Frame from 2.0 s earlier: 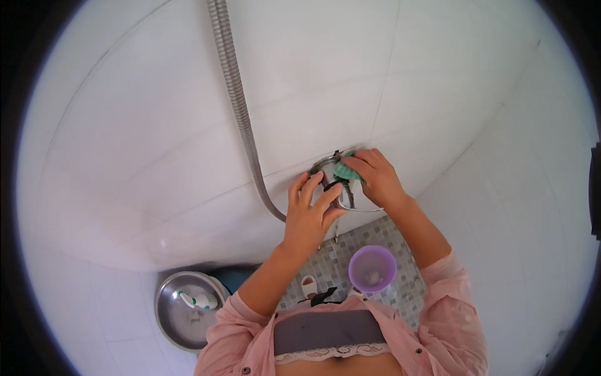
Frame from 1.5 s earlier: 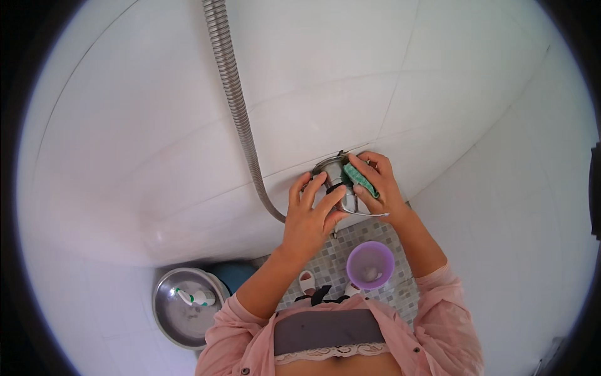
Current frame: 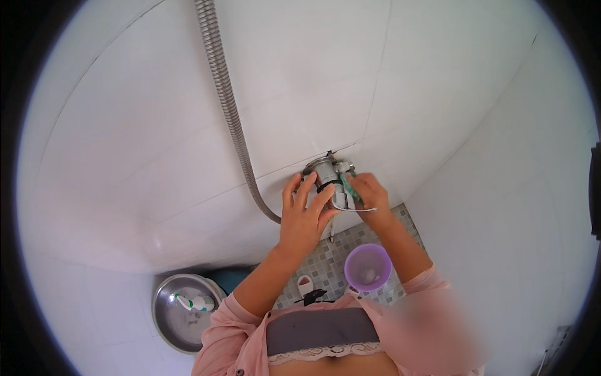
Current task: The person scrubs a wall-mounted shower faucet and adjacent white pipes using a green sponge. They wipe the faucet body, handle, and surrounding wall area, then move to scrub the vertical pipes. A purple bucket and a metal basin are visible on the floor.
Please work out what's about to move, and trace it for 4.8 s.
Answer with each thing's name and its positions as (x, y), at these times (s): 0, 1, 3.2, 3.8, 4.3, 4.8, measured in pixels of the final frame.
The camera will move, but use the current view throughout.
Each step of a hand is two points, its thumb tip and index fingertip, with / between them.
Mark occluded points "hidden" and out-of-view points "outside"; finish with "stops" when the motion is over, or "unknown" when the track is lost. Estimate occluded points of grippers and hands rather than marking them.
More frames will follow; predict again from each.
green sponge: (351, 188) (343, 173) (310, 187) (308, 208) (312, 200) (309, 199)
left hand: (335, 212)/(332, 188) (337, 210)/(330, 186) (310, 231)/(289, 199) (303, 218)/(312, 208) (304, 192)/(297, 187) (306, 191)/(300, 189)
right hand: (353, 190)/(346, 175) (355, 180)/(340, 167) (311, 205)/(300, 187) (308, 230)/(302, 205) (325, 261)/(319, 250) (366, 264)/(360, 258)

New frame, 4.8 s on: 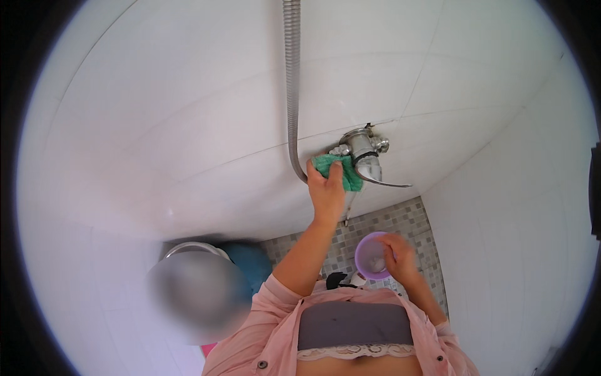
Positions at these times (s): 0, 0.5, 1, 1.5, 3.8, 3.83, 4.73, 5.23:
green sponge: (340, 171) (331, 173) (320, 169) (322, 164) (333, 171) (333, 170) (336, 171) (330, 170)
left hand: (338, 162)/(331, 161) (328, 162)/(326, 161) (317, 160)/(314, 166) (318, 155)/(315, 160) (330, 161)/(325, 158) (329, 160)/(324, 158) (335, 160)/(326, 158) (324, 159)/(317, 153)
right hand: (387, 246)/(381, 239) (409, 243)/(404, 236) (415, 245)/(411, 239) (404, 251)/(399, 247) (418, 252)/(415, 247) stops

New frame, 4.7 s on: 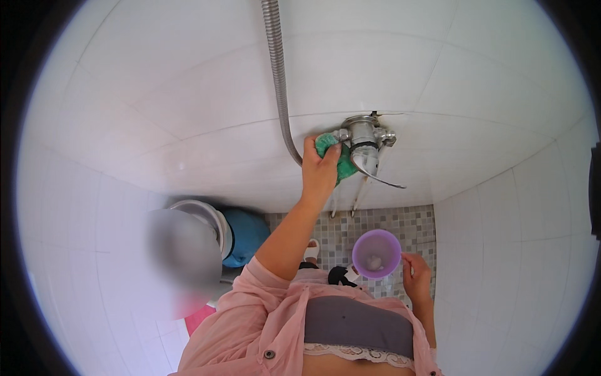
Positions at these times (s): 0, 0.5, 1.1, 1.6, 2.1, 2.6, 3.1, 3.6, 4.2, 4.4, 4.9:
green sponge: (336, 156) (328, 153) (350, 190) (430, 199) (378, 151) (350, 150) (368, 150) (357, 154) (366, 149) (357, 152) (366, 147)
left hand: (336, 144)/(329, 141) (324, 141)/(319, 133) (344, 190)/(335, 175) (373, 200)/(378, 188) (382, 172)/(391, 166) (384, 172)/(392, 164) (385, 173)/(393, 160) (388, 173)/(392, 159) (387, 169)/(394, 160) (391, 172)/(398, 162) (392, 173)/(399, 161)
right hand: (406, 261)/(404, 255) (408, 260)/(406, 255) (410, 249)/(410, 241) (423, 210)/(421, 200) (393, 165)/(375, 151) (380, 158)/(358, 153) (388, 165)/(368, 154) (381, 158)/(363, 154) (383, 155)/(371, 154) (377, 153)/(369, 154) (378, 156)/(374, 153)

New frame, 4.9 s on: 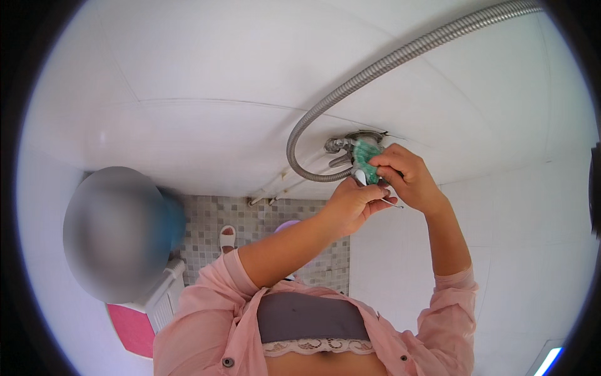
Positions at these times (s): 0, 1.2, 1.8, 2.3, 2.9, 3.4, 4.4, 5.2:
right hand: (378, 172)/(375, 169) (363, 166)/(382, 170) (369, 167)/(385, 172) (388, 182)/(390, 184) (381, 170)/(387, 157) (376, 174)/(375, 164) (369, 167)/(384, 158) (368, 170)/(367, 158)

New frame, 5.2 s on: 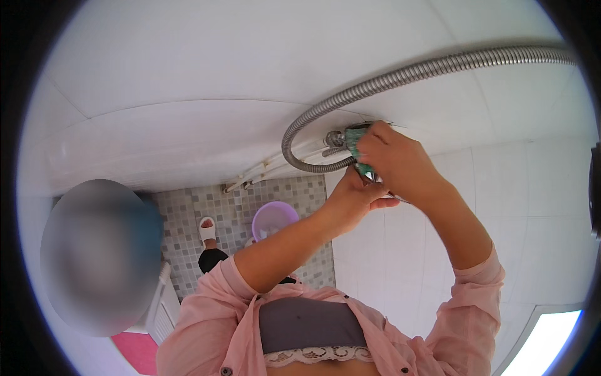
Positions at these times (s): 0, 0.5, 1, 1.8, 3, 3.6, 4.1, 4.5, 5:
green sponge: (359, 149) (377, 149) (364, 151) (356, 150) (404, 202) (363, 146) (374, 142) (363, 134) (366, 132)
left hand: (389, 184)/(389, 166) (391, 186)/(390, 169) (386, 187)/(388, 171) (385, 184)/(387, 172) (374, 170)/(374, 168) (358, 177)/(365, 175) (345, 189)/(350, 180) (317, 178)/(320, 152) (323, 145)/(340, 131)
right hand: (369, 164)/(369, 151) (389, 166)/(388, 157) (381, 170)/(382, 163) (376, 167)/(373, 163) (403, 197)/(404, 196) (365, 159)/(374, 138) (366, 154)/(378, 134) (370, 134)/(370, 131) (370, 133)/(370, 131)

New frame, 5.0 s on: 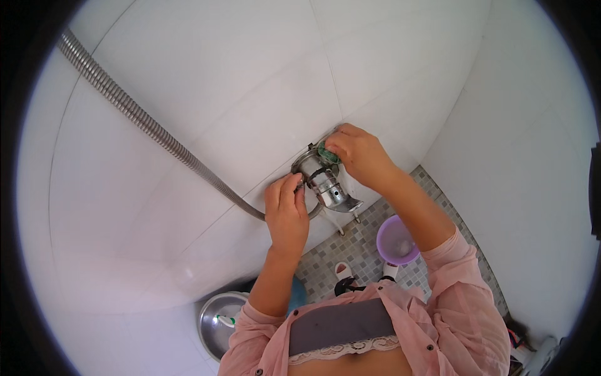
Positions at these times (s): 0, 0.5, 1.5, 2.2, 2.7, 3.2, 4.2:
green sponge: (329, 152) (338, 161) (328, 156) (341, 159) (332, 154) (352, 155) (340, 156)
right hand: (333, 149)/(332, 147) (348, 173)/(337, 161) (329, 150)/(331, 148) (334, 149)/(332, 145) (336, 151)/(337, 151) (353, 154)/(356, 146) (343, 148)/(337, 145)

